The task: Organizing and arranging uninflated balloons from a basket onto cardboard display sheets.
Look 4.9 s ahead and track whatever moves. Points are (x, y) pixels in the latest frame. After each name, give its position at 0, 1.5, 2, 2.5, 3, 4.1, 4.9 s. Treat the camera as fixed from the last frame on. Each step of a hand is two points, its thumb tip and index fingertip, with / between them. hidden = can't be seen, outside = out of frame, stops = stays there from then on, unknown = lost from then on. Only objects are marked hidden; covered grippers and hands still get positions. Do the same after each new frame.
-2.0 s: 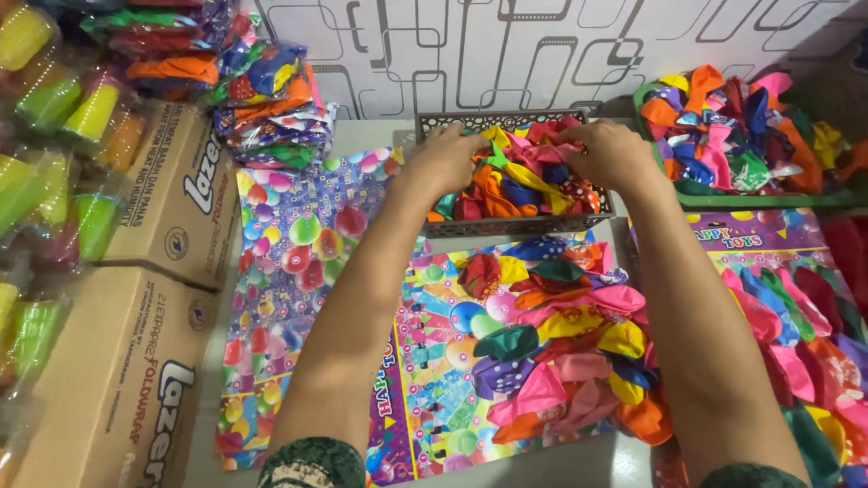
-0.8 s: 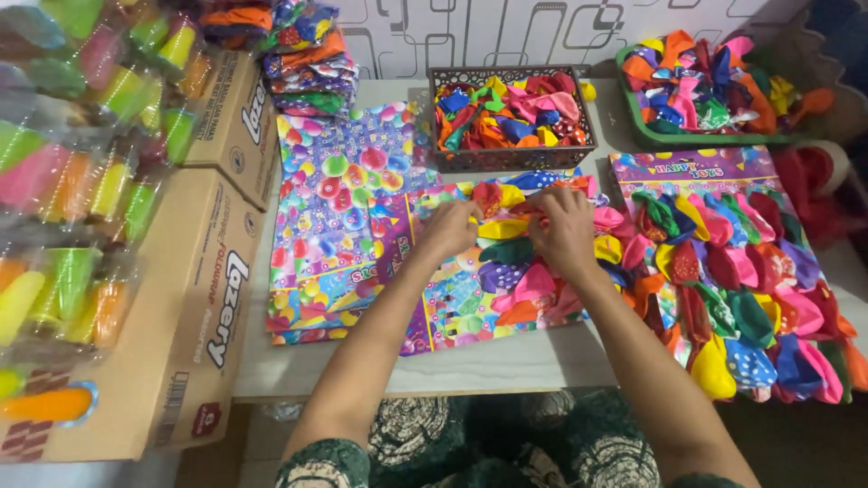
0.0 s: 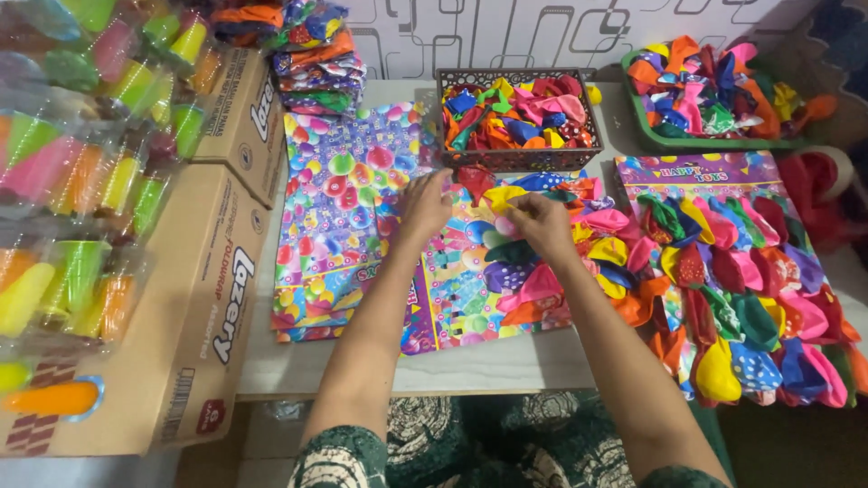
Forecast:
blue balloon: hidden (514, 109) (503, 218) hidden hidden (483, 228) (481, 227)
left hand: (448, 197)/(450, 171) (493, 128)/(484, 111) (461, 206)/(465, 187) (447, 193)/(443, 183) (449, 178)/(453, 181) stops
right hand: (508, 215)/(509, 207) (532, 104)/(535, 90) (522, 212)/(515, 204) (482, 218)/(480, 207) (478, 213)/(480, 207) (476, 212)/(479, 202) (475, 215)/(475, 212)

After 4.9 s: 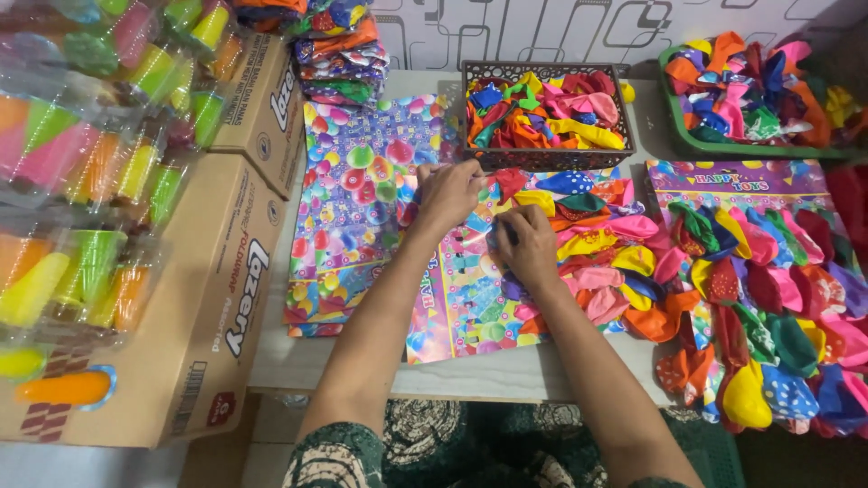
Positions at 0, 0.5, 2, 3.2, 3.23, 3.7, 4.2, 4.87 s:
blue balloon: (505, 236) hidden (512, 230) (512, 234) (512, 234) (524, 224) stops
left hand: (480, 183)/(481, 182) (482, 184)/(481, 185) (487, 183)/(485, 183) (490, 183)/(488, 182) (489, 183)/(488, 182) (482, 179)/(482, 177) (513, 145)/(509, 136) (529, 159)/(527, 146)
right hand: (499, 223)/(499, 220) (499, 227)/(497, 222) (501, 222)/(503, 220) (503, 224)/(502, 220) (504, 225)/(502, 220) (520, 213)/(516, 203) (573, 180)/(565, 172) (544, 179)/(548, 171)

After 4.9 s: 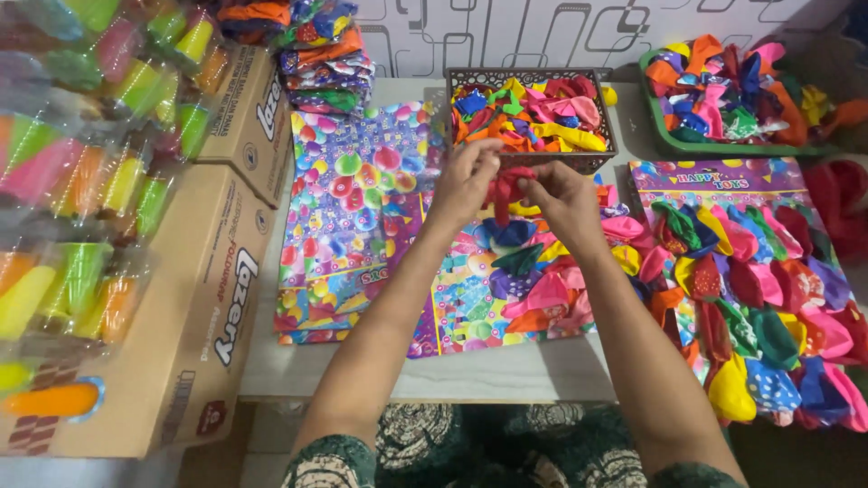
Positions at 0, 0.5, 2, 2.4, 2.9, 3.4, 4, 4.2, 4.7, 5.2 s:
red balloon: (507, 188) (545, 244) hidden hidden hidden hidden (521, 241) stops
orange balloon: hidden hidden hidden hidden hidden hidden (488, 125) (498, 123) (556, 193) (513, 222)
left hand: (504, 163)/(502, 151) (492, 249)/(506, 243) (455, 187)/(455, 178) (457, 183)/(459, 182) (460, 183)/(463, 180) (460, 181)/(463, 179) (464, 173)/(469, 170) (487, 187)/(475, 173) (493, 212)/(514, 196) (481, 205)/(483, 194)
right hand: (520, 182)/(524, 175) (563, 244)/(582, 225) (485, 236)/(481, 230) (483, 245)/(480, 241) (487, 240)/(483, 233) (497, 242)/(496, 231) (491, 145)/(500, 149) (514, 118)/(516, 133) (559, 184)/(559, 166) (530, 264)/(534, 242)

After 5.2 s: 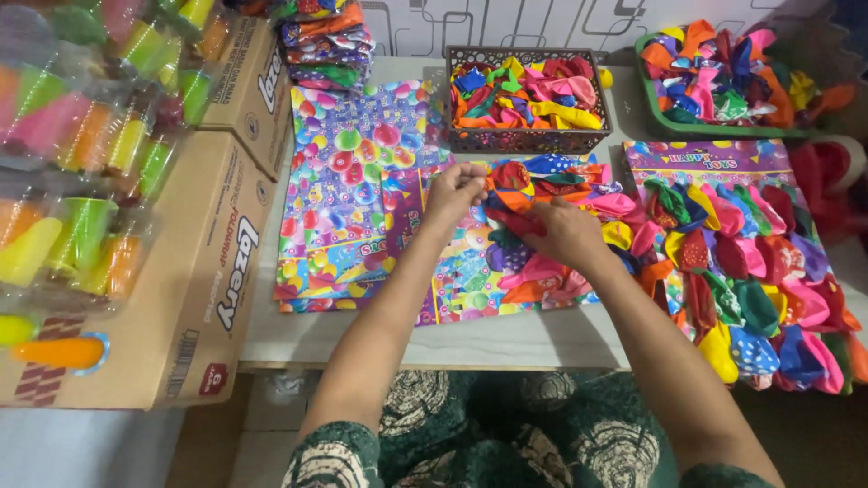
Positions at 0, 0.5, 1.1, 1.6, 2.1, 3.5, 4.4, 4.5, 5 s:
orange balloon: (513, 199) (505, 209) (506, 254) (494, 253) hidden hidden (519, 214) stops
left hand: (481, 182)/(483, 172) (488, 191)/(485, 181) (403, 207)/(373, 182) (431, 225)/(421, 206) (431, 226)/(427, 210) (438, 223)/(435, 203) (427, 204)/(418, 161) (466, 210)/(465, 175) (488, 214)/(481, 188)
right hand: (529, 241)/(532, 220) (523, 200)/(524, 188) (497, 234)/(495, 221) (492, 232)/(494, 226) (490, 231)/(487, 223) (486, 231)/(493, 222) (525, 206)/(518, 187) (513, 205)/(515, 180) (511, 206)/(518, 177)

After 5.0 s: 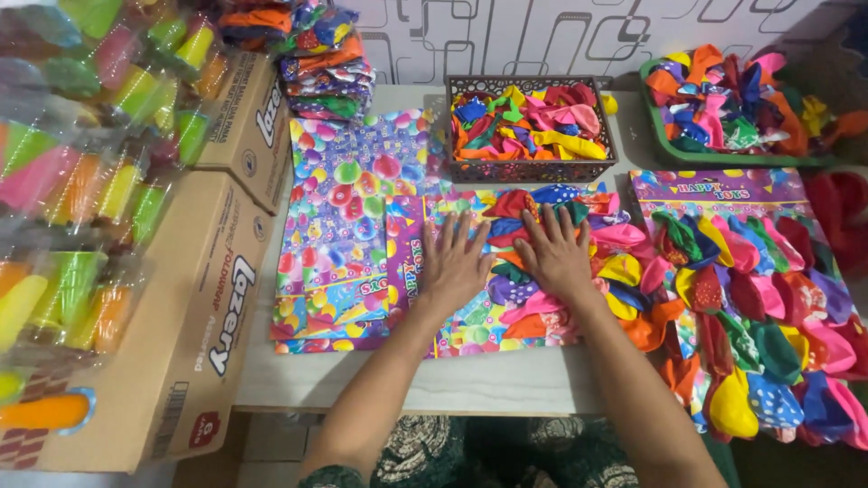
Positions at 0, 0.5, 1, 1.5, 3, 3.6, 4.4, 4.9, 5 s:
large orange balloon: (505, 149) (505, 149) (565, 107) (576, 126) stops
left hand: (492, 254)/(486, 225) (468, 170)/(482, 157) (457, 169)/(467, 159) (475, 153)/(485, 142) (392, 178)/(402, 186) (414, 200)/(415, 195) (407, 180)/(392, 148) (422, 171)/(422, 146) (413, 181)/(412, 156)
right hand: (517, 244)/(524, 213) (540, 152)/(540, 148) (589, 89)/(586, 97) (528, 132)/(522, 118) (448, 193)/(447, 188) (449, 198)/(451, 185) (507, 174)/(500, 164) (492, 118)/(491, 110) (494, 118)/(495, 111)

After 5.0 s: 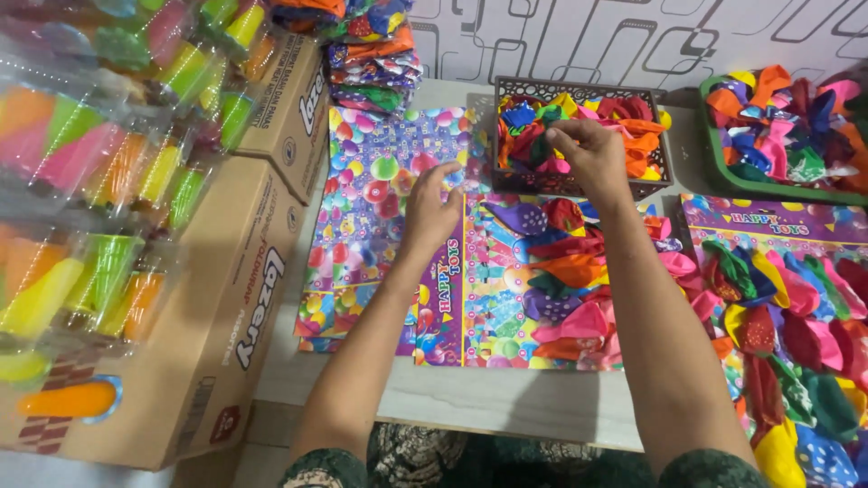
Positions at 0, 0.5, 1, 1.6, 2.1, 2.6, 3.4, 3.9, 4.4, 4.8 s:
dark green balloon: (538, 145) (500, 241) (495, 230) (490, 235) (500, 227) (517, 228) stops
crimson red balloon: hidden (527, 152) (527, 152) (527, 152) (527, 152) (527, 152) (539, 142) (549, 201) (514, 271) (507, 263)
left hand: (458, 193)/(459, 167) (434, 216)/(415, 189) (448, 214)/(440, 207) (458, 222)/(451, 216) (459, 217)/(453, 209) (460, 211)/(442, 180) (485, 184)/(485, 157) (516, 210)/(512, 201) (446, 235)/(440, 211) (442, 222)/(432, 209)
right hand: (551, 136)/(552, 129) (506, 235)/(501, 218) (488, 223)/(493, 216) (491, 228)/(489, 225) (496, 221)/(501, 213) (543, 216)/(537, 205) (557, 123)/(556, 117) (574, 197)/(582, 191) (525, 272)/(516, 257) (511, 254)/(502, 245)

